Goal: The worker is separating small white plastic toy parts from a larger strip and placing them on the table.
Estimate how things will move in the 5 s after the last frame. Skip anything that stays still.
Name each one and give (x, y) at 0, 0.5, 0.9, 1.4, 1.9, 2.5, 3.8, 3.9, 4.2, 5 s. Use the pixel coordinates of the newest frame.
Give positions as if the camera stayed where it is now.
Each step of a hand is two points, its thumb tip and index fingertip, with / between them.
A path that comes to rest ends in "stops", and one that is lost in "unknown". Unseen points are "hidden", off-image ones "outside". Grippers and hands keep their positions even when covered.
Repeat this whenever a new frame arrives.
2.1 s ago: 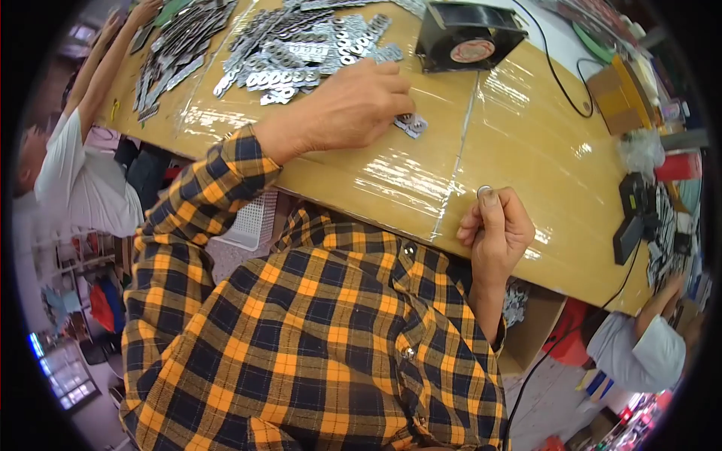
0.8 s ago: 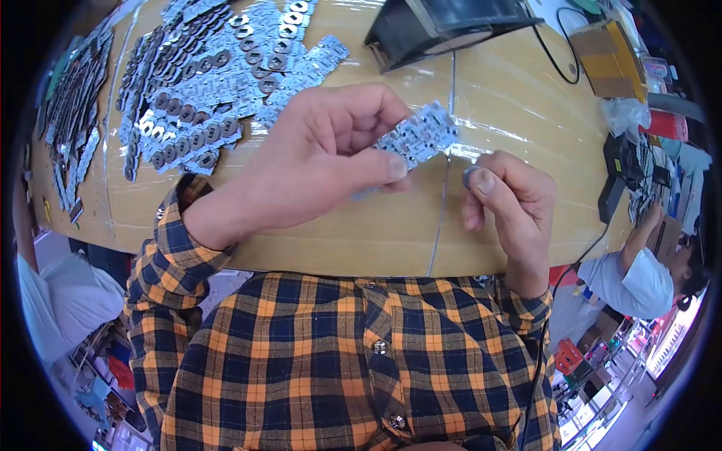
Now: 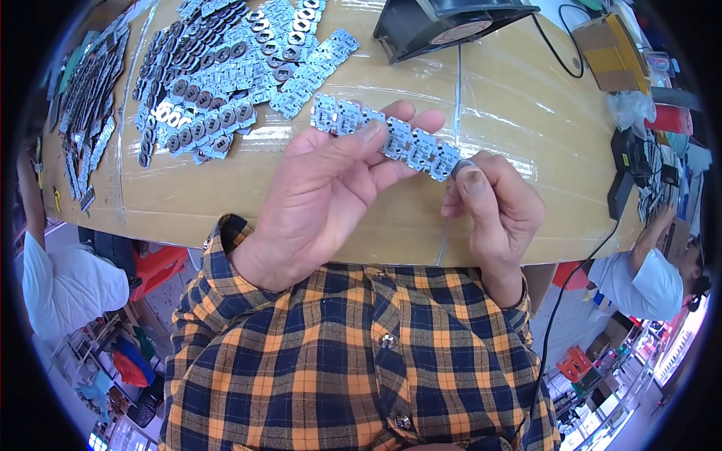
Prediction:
white circuit board strip: (386, 136) (382, 138) (389, 134) (412, 150) (414, 133) (433, 120) (418, 132) (421, 134) (405, 142) (425, 122)
small white circuit board: hidden hidden hidden hidden (466, 120) (450, 123) (434, 147) (410, 172) stops
left hand: (373, 122)/(410, 117) (369, 122)/(402, 114) (376, 124)/(400, 108) (423, 160)/(421, 149) (421, 132)/(421, 131) (397, 129)/(424, 100) (404, 129)/(421, 116) (405, 132)/(422, 119) (418, 143)/(423, 138) (409, 122)/(430, 100)
right hand: (469, 174)/(457, 189) (466, 170)/(453, 180) (456, 153)/(447, 168) (471, 140)/(471, 160) (475, 102)/(470, 143) (462, 108)/(459, 144) (453, 133)/(458, 150) (456, 131)/(460, 149) (447, 141)/(449, 151) (466, 116)/(465, 146)

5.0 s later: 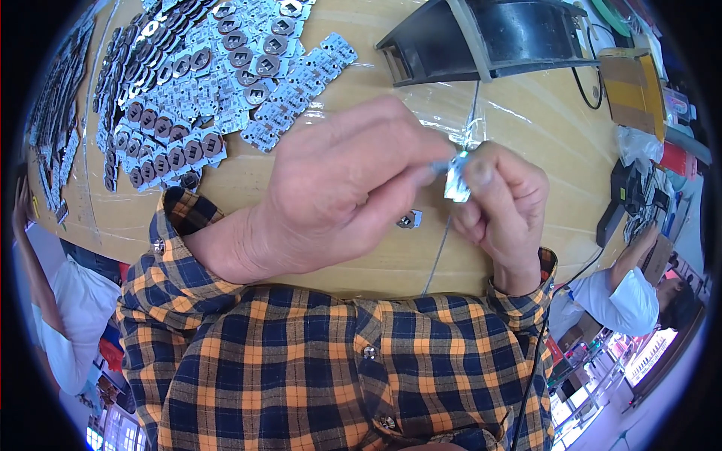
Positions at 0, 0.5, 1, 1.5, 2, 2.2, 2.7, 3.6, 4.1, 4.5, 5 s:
white circuit board strip: (429, 170) (398, 154) (384, 150) (402, 174) (404, 163) (418, 167) (408, 162) (410, 168) (413, 181) (425, 186) (418, 169)
small white circuit board: (458, 178) (459, 171) (426, 204) (382, 236) stops
small white circuit board: hidden hidden hidden hidden (464, 162) (461, 168) (456, 171) (422, 211) (420, 199) stops
left hand: (410, 165)/(440, 145) (395, 157)/(429, 135) (401, 160)/(425, 139) (422, 181)/(430, 158) (421, 175)/(425, 150) (410, 170)/(428, 148) (407, 165)/(422, 146) (413, 170)/(430, 152) (417, 183)/(435, 170) (422, 181)/(428, 171) (425, 175)/(434, 163)
right hand: (476, 162)/(468, 193) (475, 155)/(466, 190) (449, 175)/(447, 200) (448, 181)/(441, 192) (487, 143)/(476, 185) (481, 153)/(473, 190) (475, 152)/(469, 193) (432, 212)/(437, 216) (459, 180)/(455, 200) (467, 179)/(458, 203) (483, 153)/(470, 192)

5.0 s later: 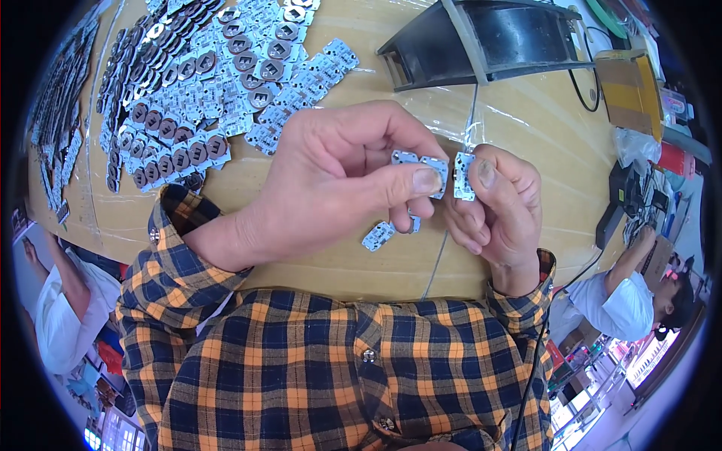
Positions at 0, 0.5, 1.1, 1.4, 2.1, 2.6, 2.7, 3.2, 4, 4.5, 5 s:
white circuit board strip: (420, 171) (419, 168) (427, 181) (413, 161) (408, 169) (418, 182) (417, 182) (415, 179) (419, 195) (409, 171) (418, 176)
small white circuit board: (465, 176) (456, 177) (459, 187) (456, 177) (448, 177) (450, 180) (450, 180) (449, 177) (462, 166) (436, 208) (411, 247)
left hand: (427, 177)/(435, 165) (411, 173)/(433, 155) (430, 187)/(430, 172) (423, 176)/(422, 157) (421, 184)/(421, 162) (423, 194)/(427, 171) (419, 194)/(427, 172) (417, 190)/(425, 167) (412, 203)/(434, 187) (397, 171)/(417, 158) (422, 180)/(436, 165)
right hand: (484, 156)/(471, 195) (473, 167)/(471, 201) (473, 178)/(474, 207) (463, 162)/(467, 190) (458, 160)/(460, 190) (459, 159)/(460, 189) (462, 161)/(463, 191) (457, 156)/(458, 188) (473, 152)/(476, 194) (416, 201)/(435, 204) (458, 188)/(452, 208)

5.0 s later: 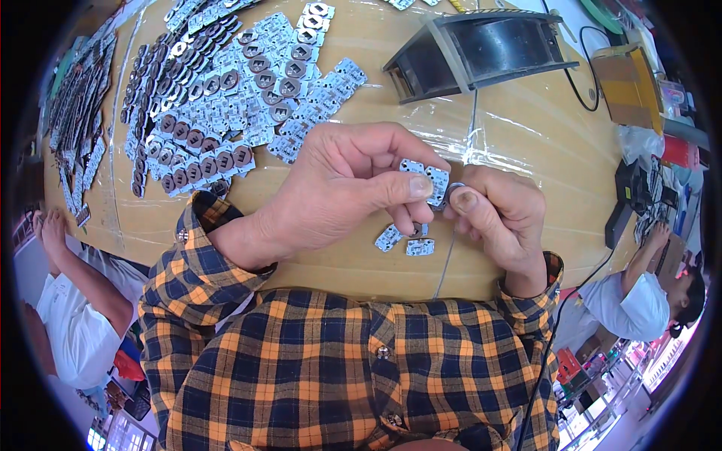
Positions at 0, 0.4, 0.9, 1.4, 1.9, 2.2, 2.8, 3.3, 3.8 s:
white circuit board strip: (424, 180) (432, 189) (436, 188) (430, 174) (419, 160) (429, 172) (429, 186) (434, 188) (447, 191)
small white circuit board: hidden hidden (471, 179) (450, 187) (454, 179) (452, 181) (452, 214) (450, 242) (450, 242)
left hand: (427, 184)/(440, 170) (432, 193)/(443, 174) (428, 191)/(445, 180) (415, 184)/(433, 165) (410, 171)/(423, 148) (418, 179)/(431, 163) (420, 198)/(431, 187) (430, 183)/(442, 180) (435, 183)/(445, 184)
right hand: (461, 190)/(458, 210) (456, 189)/(453, 204) (490, 153)/(480, 197) (466, 171)/(454, 204) (470, 162)/(465, 200) (468, 161)/(462, 198) (464, 166)/(456, 196) (445, 192)/(444, 202) (467, 174)/(462, 216)

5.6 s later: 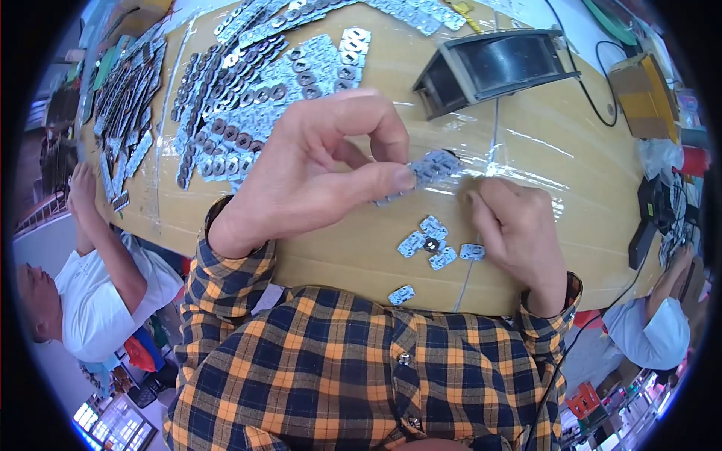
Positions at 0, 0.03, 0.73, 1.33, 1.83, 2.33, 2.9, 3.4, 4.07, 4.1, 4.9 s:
white circuit board strip: (417, 177) (415, 180) (351, 294) (432, 197) (439, 207) (429, 192) (454, 182) (451, 178) (431, 209) (430, 210) (441, 184)
left hand: (405, 181)/(388, 171) (409, 181)/(390, 172) (357, 303)/(369, 284) (438, 203)/(443, 183) (447, 213)/(448, 208) (449, 209)/(455, 196) (433, 185)/(454, 166) (433, 182)/(450, 167) (443, 205)/(447, 203) (443, 208)/(446, 204) (446, 194)/(452, 176)
right hand: (478, 197)/(493, 207) (478, 212)/(494, 220) (446, 284)/(432, 277) (488, 197)/(474, 222) (482, 208)/(477, 224) (497, 181)/(488, 218) (485, 178)/(478, 210) (493, 175)/(484, 202) (470, 210)/(473, 226) (466, 216)/(471, 230) (494, 175)/(490, 211)

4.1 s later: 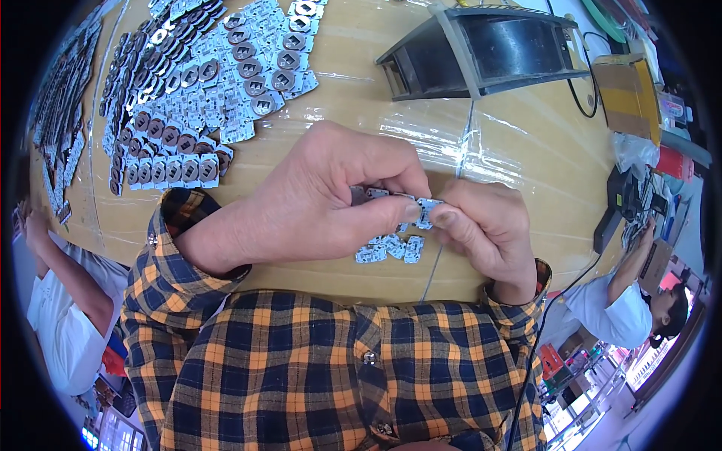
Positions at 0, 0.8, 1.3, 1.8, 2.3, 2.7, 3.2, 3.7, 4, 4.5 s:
white circuit board strip: (397, 203) (413, 177) (429, 175) (436, 177) (430, 171) (405, 159) (397, 178) (404, 181) (415, 184) (432, 188)
small white circuit board: hidden (456, 185) (455, 184) (456, 179) (457, 184) (454, 184) (439, 205) hidden hidden hidden
left hand: (414, 203)/(417, 198) (418, 188)/(426, 166) (412, 179)/(428, 160) (409, 182)/(430, 163) (412, 179)/(430, 158) (406, 174)/(421, 152) (419, 179)/(423, 175) (407, 184)/(416, 169) (409, 187)/(423, 172) (406, 190)/(423, 177)
right hand: (439, 211)/(442, 222) (475, 166)/(465, 204) (476, 166)/(464, 201) (476, 163)/(464, 198) (474, 168)/(462, 204) (469, 169)/(458, 194) (444, 200)/(450, 211) (469, 174)/(464, 202) (470, 173)/(464, 204) (467, 172)/(453, 193)

